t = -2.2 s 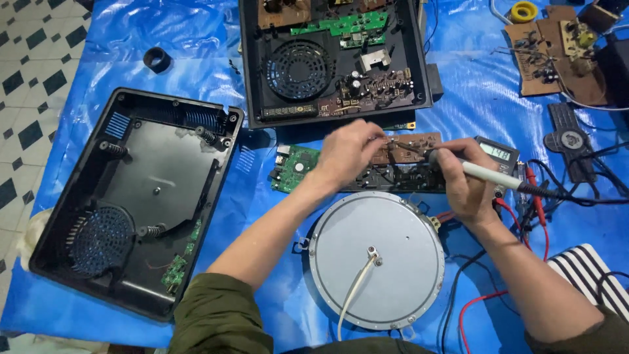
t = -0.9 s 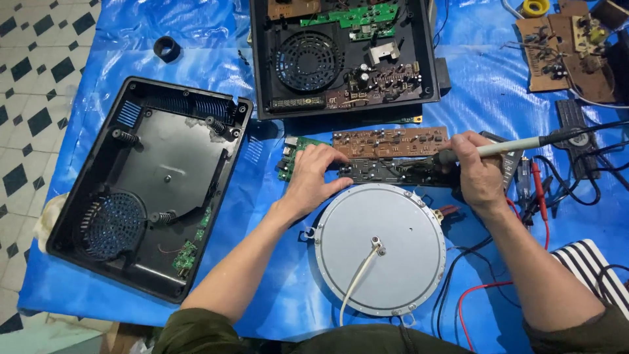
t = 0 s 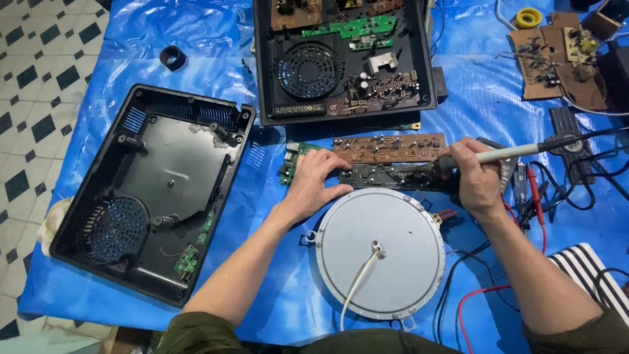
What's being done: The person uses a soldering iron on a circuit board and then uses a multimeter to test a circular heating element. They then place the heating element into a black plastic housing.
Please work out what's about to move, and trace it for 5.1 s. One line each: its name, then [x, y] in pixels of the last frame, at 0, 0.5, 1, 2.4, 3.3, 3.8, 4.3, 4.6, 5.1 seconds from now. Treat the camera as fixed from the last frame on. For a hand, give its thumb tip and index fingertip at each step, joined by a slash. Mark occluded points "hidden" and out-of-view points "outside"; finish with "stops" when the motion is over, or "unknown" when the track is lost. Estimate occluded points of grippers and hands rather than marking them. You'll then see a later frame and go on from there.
soldering iron: [480, 157] [459, 161] [444, 165] [555, 175] [555, 184] [564, 168] [558, 178] stops
left hand: [352, 191]/[350, 169] [352, 192]/[349, 169] [351, 192]/[348, 168] [346, 187]/[343, 167] [338, 196]/[338, 176] [338, 212]/[340, 200] stops
right hand: [453, 144]/[441, 159] [432, 152]/[425, 153] [415, 167]/[411, 153] [549, 183]/[564, 184] [553, 182]/[570, 183] [566, 181]/[573, 174] [521, 188]/[535, 175] [530, 182]/[541, 168] [532, 210]/[546, 204]

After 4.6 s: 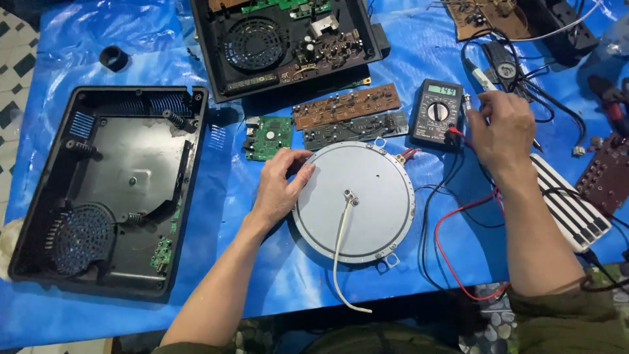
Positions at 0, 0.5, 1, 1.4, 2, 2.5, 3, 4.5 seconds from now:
clear-handled screwdriver: [468, 110] [470, 118] [467, 114] [503, 94] [353, 109] [384, 94] hidden hidden
circular heating element: [353, 201] [353, 201] [353, 201] [353, 201] [352, 204] [350, 206] [353, 205] [374, 176]
left hand: [312, 169]/[311, 156] [313, 168]/[312, 156] [312, 170]/[311, 159] [309, 171]/[308, 159] [318, 198]/[312, 157] [300, 183]/[292, 156] [313, 198]/[304, 179] [357, 189]/[345, 142]
right hand: [474, 113]/[481, 99] [480, 135]/[490, 127] [467, 129]/[478, 127] [507, 93]/[515, 88] [359, 113]/[347, 71] [376, 92]/[368, 79] [394, 179]/[404, 183] [424, 165]/[427, 143]

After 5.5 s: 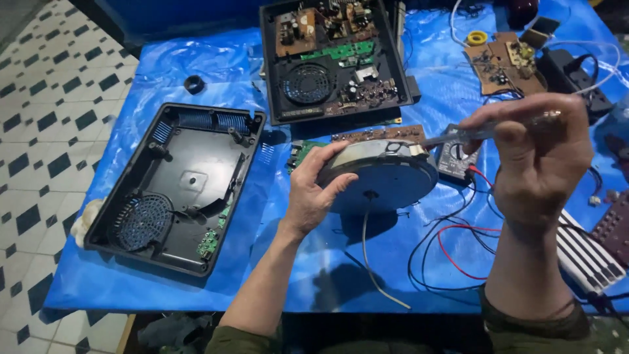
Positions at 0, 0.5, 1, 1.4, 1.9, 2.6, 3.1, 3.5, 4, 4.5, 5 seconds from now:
clear-handled screwdriver: [496, 128] [469, 149] [489, 145] [488, 140] [453, 171] [445, 171] [448, 163] [457, 159] [455, 157] [457, 162] [451, 174]
right hand: [501, 131]/[514, 110] [483, 149]/[494, 126] [508, 140]/[524, 121] [499, 131]/[517, 117] [462, 174]/[474, 157] [456, 173]/[469, 159] [458, 158]/[476, 147] [468, 154]/[476, 141] [466, 149]/[476, 139] [480, 148]/[479, 146] [463, 183]/[468, 166]

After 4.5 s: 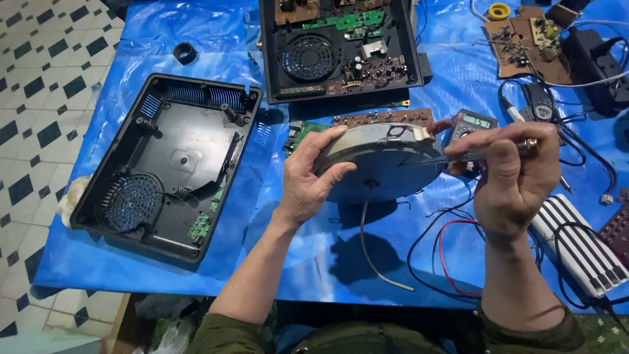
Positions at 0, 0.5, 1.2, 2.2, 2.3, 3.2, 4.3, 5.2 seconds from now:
clear-handled screwdriver: [474, 154] [466, 168] [462, 167] [458, 154] [459, 154] [460, 156] [471, 153] [466, 161]
right hand: [502, 140]/[502, 136] [480, 179]/[487, 159] [469, 174]/[475, 164] [462, 149]/[481, 138] [463, 150]/[479, 142] [459, 160]/[479, 141] [496, 136]/[500, 132] [469, 166]/[489, 149]

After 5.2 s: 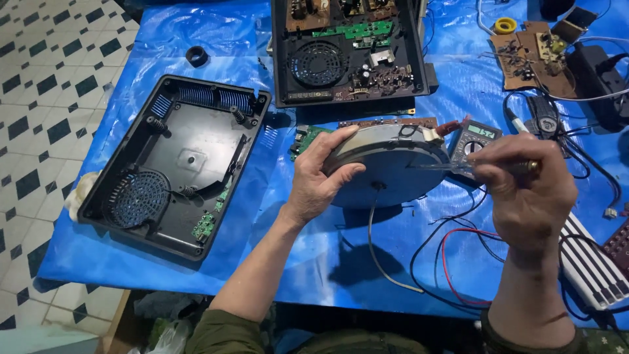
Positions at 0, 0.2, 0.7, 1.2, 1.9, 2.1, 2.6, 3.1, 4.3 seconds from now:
clear-handled screwdriver: [474, 167] [453, 178] [475, 173] [478, 163] [464, 180] [466, 165] [489, 157] [483, 218] [459, 229]
circular heating element: [384, 165] [390, 164] [391, 166] [383, 164] [382, 164] [380, 162] [382, 161] [399, 174] [380, 212]
left hand: [365, 171]/[356, 128] [371, 169]/[365, 127] [374, 173]/[368, 129] [365, 172]/[357, 127] [365, 172]/[355, 129] [361, 166]/[350, 124] [360, 164]/[351, 123] [373, 198]/[372, 147] [280, 214]/[275, 195]
right hand: [477, 172]/[498, 156] [455, 197]/[465, 184] [469, 168]/[503, 151] [477, 147]/[510, 138] [461, 177]/[489, 157] [466, 162]/[496, 149] [502, 157]/[524, 147] [472, 165]/[453, 171] [431, 205]/[439, 191]

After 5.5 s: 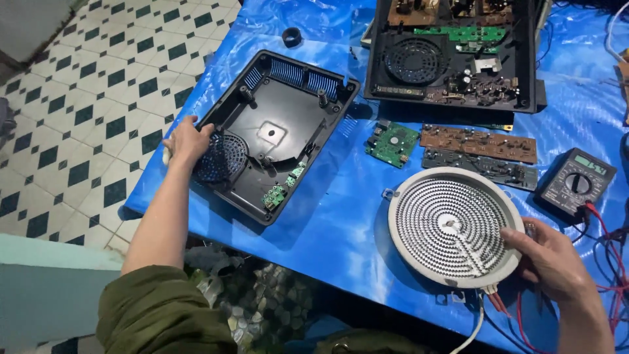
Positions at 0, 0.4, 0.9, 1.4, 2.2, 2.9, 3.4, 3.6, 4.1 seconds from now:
clear-handled screwdriver: [534, 261] [534, 258] [532, 243] [560, 238] [558, 235] stops
circular heating element: [455, 227] [456, 228] [455, 225] [479, 229] stops
black housing with circuit boards: [452, 39] [452, 39] [452, 39] [452, 39] [452, 39] [464, 32] [474, 20] [478, 18] [474, 22]
long brown circuit board: [478, 144] [478, 144] [478, 144] [478, 144] [487, 126] [488, 116] stops
long dark gray circuit board: [479, 168] [479, 168] [479, 168] [479, 168] [489, 147] [493, 137] stops
left hand: [210, 127]/[196, 119] [214, 120]/[208, 112] [224, 134]/[221, 134] [304, 111]/[305, 88] [464, 156]/[472, 130] [442, 106]/[460, 76] [415, 76]/[440, 64] [415, 74]/[443, 61] [423, 92]/[431, 67]
right hand: [507, 232]/[506, 225] [507, 230]/[505, 226] [507, 228]/[504, 223] [542, 232]/[536, 221] [531, 234]/[535, 221] [532, 234]/[537, 221] [530, 232]/[534, 220] [530, 230]/[533, 221] [535, 234]/[532, 221]

